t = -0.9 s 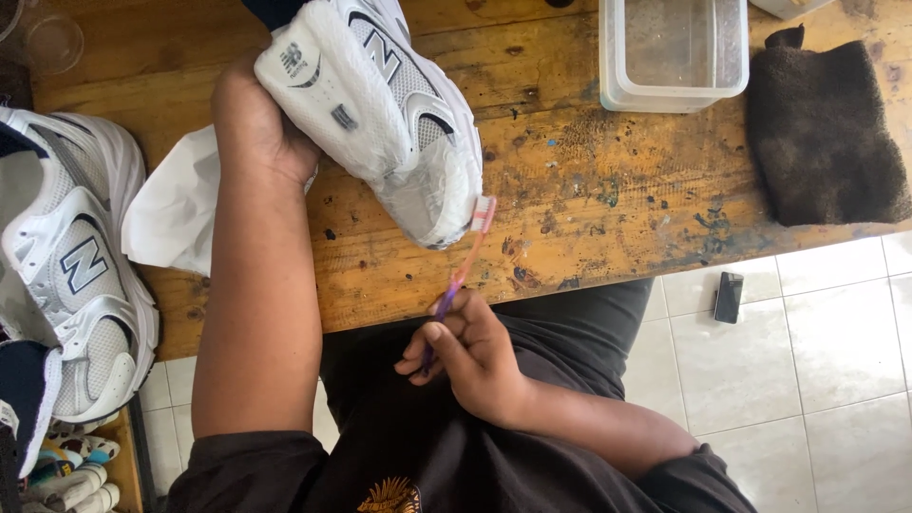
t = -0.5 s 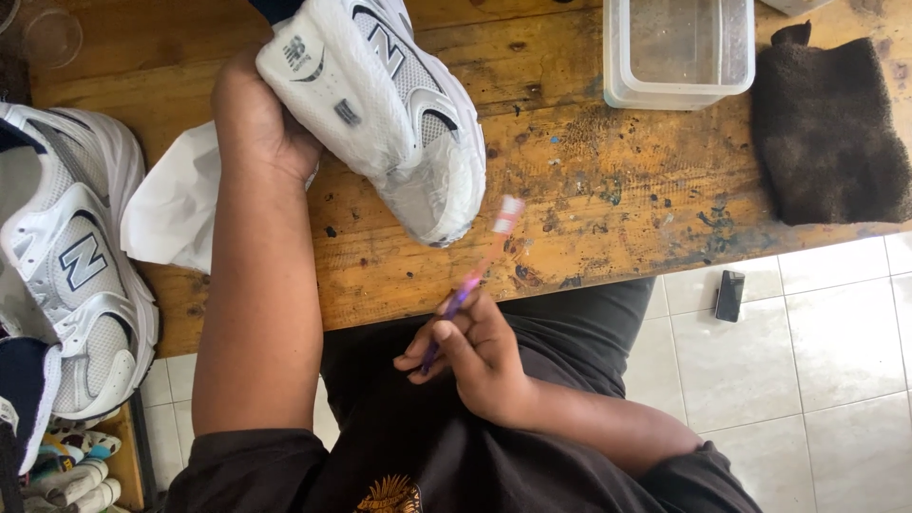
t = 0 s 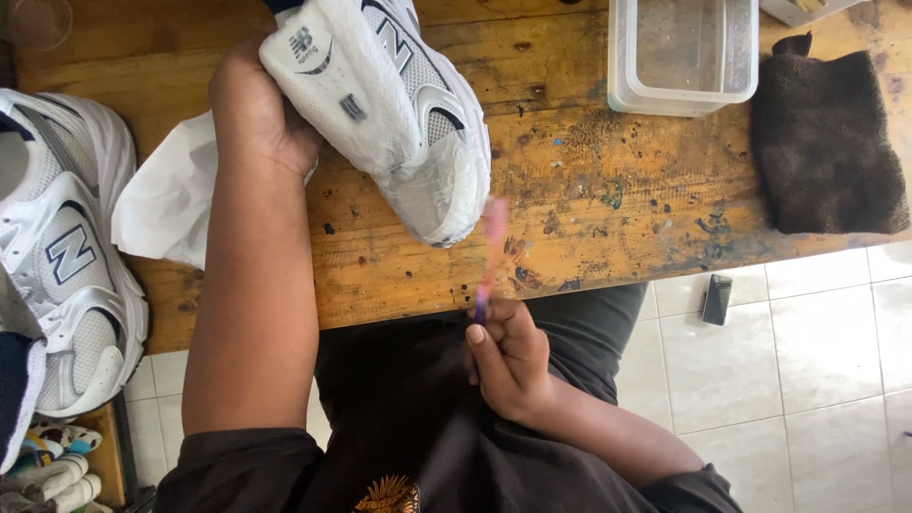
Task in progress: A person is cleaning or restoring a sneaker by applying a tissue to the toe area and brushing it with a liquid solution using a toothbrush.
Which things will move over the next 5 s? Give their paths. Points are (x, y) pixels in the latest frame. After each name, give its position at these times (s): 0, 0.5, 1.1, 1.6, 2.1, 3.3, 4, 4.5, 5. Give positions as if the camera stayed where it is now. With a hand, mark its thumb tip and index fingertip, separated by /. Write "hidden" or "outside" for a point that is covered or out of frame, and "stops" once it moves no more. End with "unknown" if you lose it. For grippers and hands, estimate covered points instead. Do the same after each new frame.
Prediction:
pink and purple toothbrush: (484, 285) (483, 277) (503, 276) (494, 278) (543, 245) (519, 243) (526, 242) (521, 236) (522, 215)
right hand: (479, 330)/(478, 324) (479, 317)/(465, 326) (491, 314)/(470, 324) (482, 320)/(456, 325) (538, 297)/(550, 251) (522, 290)/(526, 245) (539, 281)/(541, 237) (537, 278)/(538, 232) (536, 262)/(538, 219)

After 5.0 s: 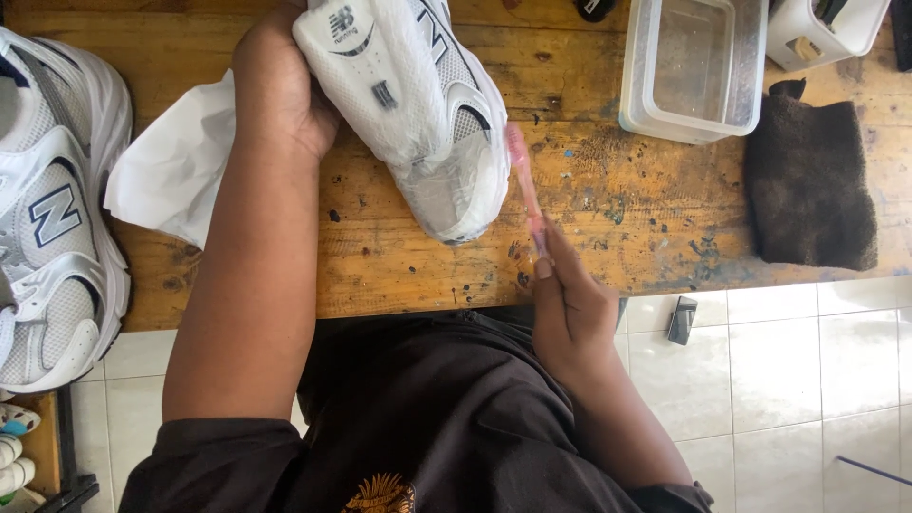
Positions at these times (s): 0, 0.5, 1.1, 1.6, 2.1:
pink and purple toothbrush: (536, 219) (527, 212) (531, 208) (525, 227) (552, 246)
right hand: (546, 266)/(551, 224) (538, 259)/(537, 216) (542, 258)/(544, 217) (540, 268)/(539, 230) (561, 287)/(559, 261)

